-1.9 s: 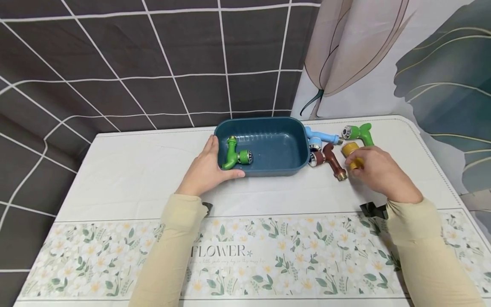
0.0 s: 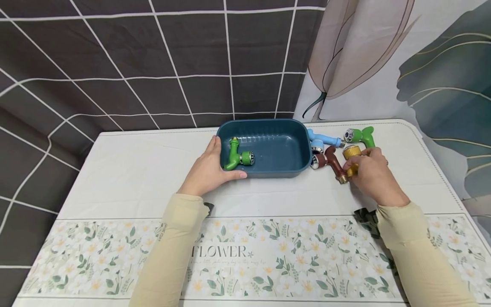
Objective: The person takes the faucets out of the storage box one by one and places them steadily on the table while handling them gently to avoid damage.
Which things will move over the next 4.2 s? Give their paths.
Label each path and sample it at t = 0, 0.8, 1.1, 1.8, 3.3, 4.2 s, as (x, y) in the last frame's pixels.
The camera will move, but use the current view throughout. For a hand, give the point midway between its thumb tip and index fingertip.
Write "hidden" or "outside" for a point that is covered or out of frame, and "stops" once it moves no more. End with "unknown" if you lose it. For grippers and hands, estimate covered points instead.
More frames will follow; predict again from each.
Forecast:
right hand: (356, 176) (355, 172) (355, 172) (359, 169) (325, 148) (296, 144)

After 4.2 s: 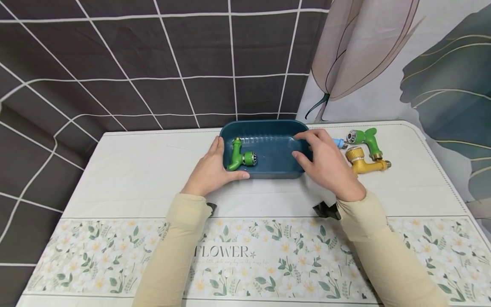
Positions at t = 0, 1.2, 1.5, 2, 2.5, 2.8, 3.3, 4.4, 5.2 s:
green faucet: (239, 158) (239, 158) (239, 158) (239, 158) (240, 157) (240, 157) (239, 157) (242, 151) (245, 147)
right hand: (298, 145) (258, 150) (254, 152) (249, 156) (248, 158) (247, 159) (250, 158) (253, 152) (257, 148)

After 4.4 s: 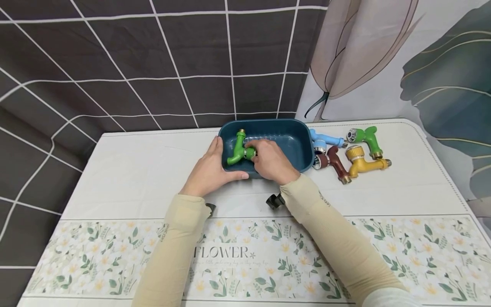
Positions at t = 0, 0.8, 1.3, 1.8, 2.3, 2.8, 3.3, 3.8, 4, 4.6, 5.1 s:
green faucet: (241, 151) (244, 147) (248, 145) (254, 146) (263, 146) (273, 145) (288, 147) (304, 152) (311, 154) (330, 157) (333, 164)
right hand: (252, 152) (255, 148) (260, 147) (266, 148) (277, 149) (288, 149) (303, 152) (320, 159) (327, 161) (347, 165) (352, 172)

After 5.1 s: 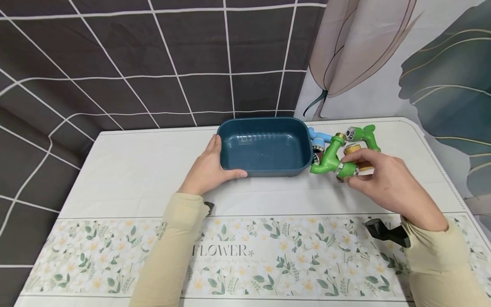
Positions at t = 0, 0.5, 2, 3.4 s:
green faucet: (331, 162) (328, 172) (320, 187) (320, 188)
right hand: (351, 171) (344, 180) (335, 195) (334, 197)

